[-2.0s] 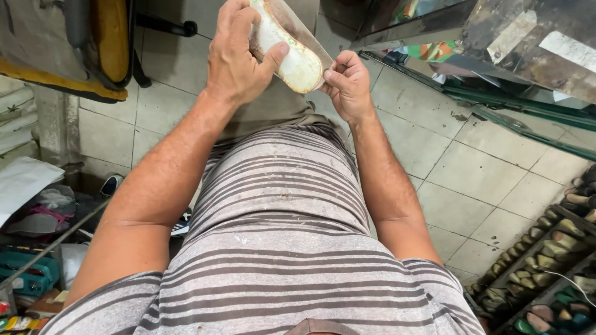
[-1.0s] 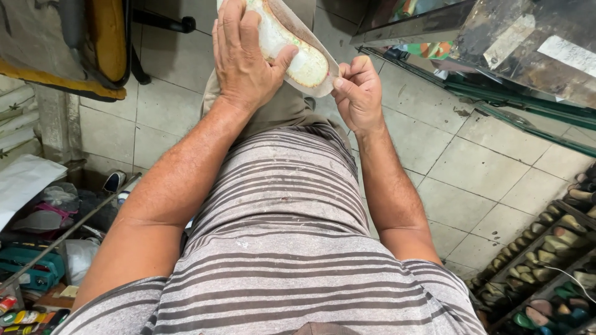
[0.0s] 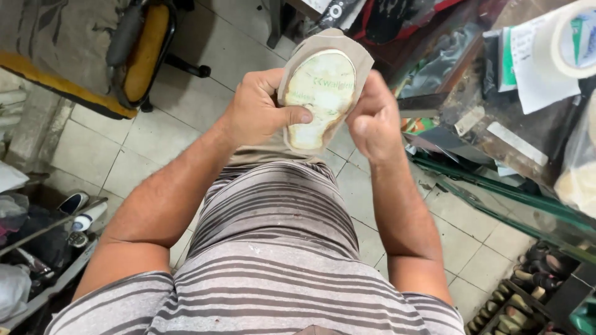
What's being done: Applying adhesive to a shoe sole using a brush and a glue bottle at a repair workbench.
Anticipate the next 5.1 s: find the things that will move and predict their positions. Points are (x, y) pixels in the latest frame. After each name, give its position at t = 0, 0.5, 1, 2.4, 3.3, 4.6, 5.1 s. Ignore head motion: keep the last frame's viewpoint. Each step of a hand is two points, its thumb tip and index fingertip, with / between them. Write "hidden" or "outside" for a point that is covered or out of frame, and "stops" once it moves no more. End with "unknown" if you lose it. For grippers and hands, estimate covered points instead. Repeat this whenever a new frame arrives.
white insole on beige leather backing: (319, 93) (315, 98) (301, 107) (304, 90) (308, 95) (287, 122) (284, 182)
left hand: (316, 117)/(309, 93) (325, 144)/(302, 79) (296, 117)/(287, 94) (297, 72)/(281, 67) (304, 67)/(292, 65) (283, 75)/(261, 89) (307, 160)/(309, 133)
right hand: (351, 123)/(344, 70) (348, 92)/(363, 68) (326, 51)/(330, 58) unknown

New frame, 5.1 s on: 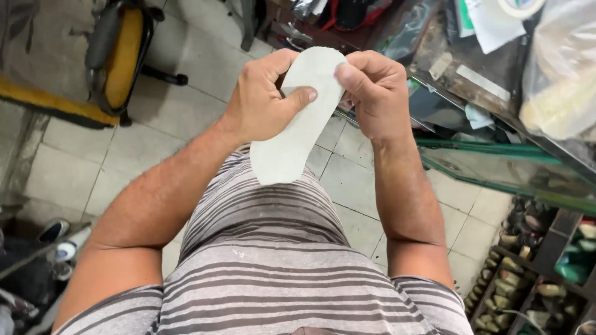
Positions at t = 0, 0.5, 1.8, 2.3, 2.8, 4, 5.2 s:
white insole on beige leather backing: (296, 119) (249, 127) (266, 129) (344, 200) (431, 269) (587, 308) outside
left hand: (314, 93)/(313, 69) (292, 89)/(292, 83) (303, 109)/(290, 99) (370, 190)/(397, 155) (453, 265)/(478, 238) outside outside
right hand: (340, 71)/(337, 85) (308, 90)/(313, 89) (327, 100)/(337, 90) (388, 186)/(422, 184) (477, 271)/(483, 272) outside outside

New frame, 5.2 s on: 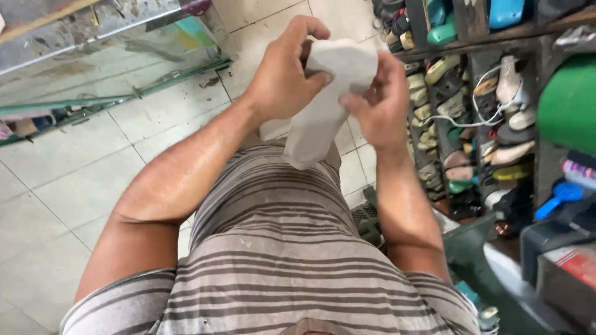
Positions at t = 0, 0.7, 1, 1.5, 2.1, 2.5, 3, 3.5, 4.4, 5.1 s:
white insole on beige leather backing: (328, 100) (382, 38) (356, 85) (335, 85) (308, 70) (254, 44) outside outside outside outside
left hand: (325, 77)/(321, 43) (366, 45)/(384, 24) (363, 55)/(370, 45) (339, 47)/(330, 49) (302, 57)/(271, 22) (273, 118)/(221, 94) (136, 23)/outside outside outside outside
right hand: (344, 103)/(363, 67) (423, 19)/(439, 12) (418, 15)/outside outside outside outside/(266, 1) outside outside unknown

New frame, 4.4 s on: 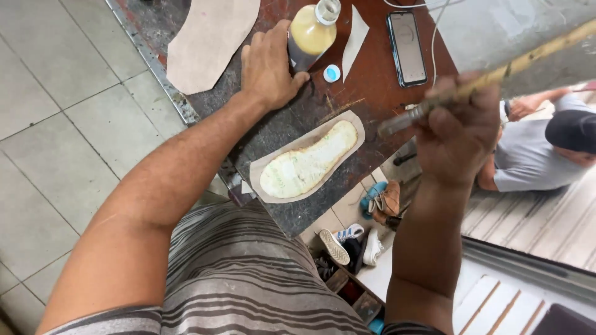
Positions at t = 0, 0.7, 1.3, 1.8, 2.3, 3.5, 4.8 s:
long wooden-handled brush: (498, 74) outside outside (453, 13) (473, 177) (397, 219) (421, 125)
left hand: (307, 77)/(287, 27) (302, 82)/(286, 34) (303, 85)/(289, 37) (303, 85)/(288, 40) unknown
right hand: (434, 108)/(457, 88) outside (357, 11)/outside (401, 22)/(411, 6) (462, 157)/(444, 145) (354, 178)/(366, 184) (381, 123)/(389, 124)

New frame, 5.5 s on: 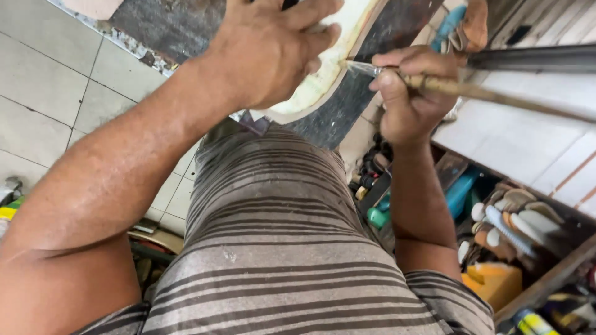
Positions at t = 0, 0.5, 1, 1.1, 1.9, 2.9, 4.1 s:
long wooden-handled brush: (470, 90) (440, 166) outside outside hidden outside outside
left hand: (316, 68)/(335, 35) (319, 71)/(327, 33) (312, 63)/(333, 34) (319, 60)/(325, 16) outside outside (391, 91)/(373, 29)
right hand: (380, 79)/(384, 88) (347, 114)/(356, 120) outside outside outside outside outside

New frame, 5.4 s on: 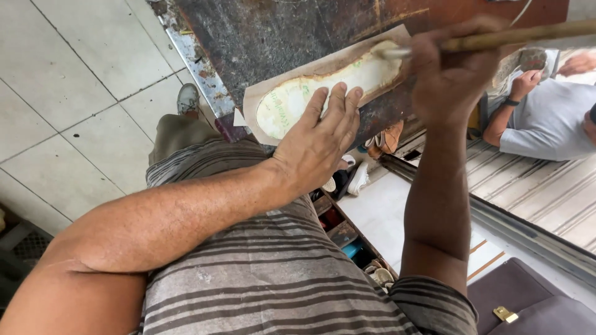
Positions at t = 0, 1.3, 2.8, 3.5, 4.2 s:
white insole on beige leather backing: (324, 84) (324, 84) (335, 97) (347, 88) (319, 91)
long wooden-handled brush: (489, 41) (481, 32) (407, 259) (511, 204) outside
left hand: (347, 165)/(360, 110) (345, 163)/(359, 110) (314, 88)/(344, 89) (331, 112)/(326, 111) outside
right hand: (426, 32)/(454, 34) (409, 47)/(420, 41) (337, 147)/(341, 160) (463, 124)/(448, 128) outside

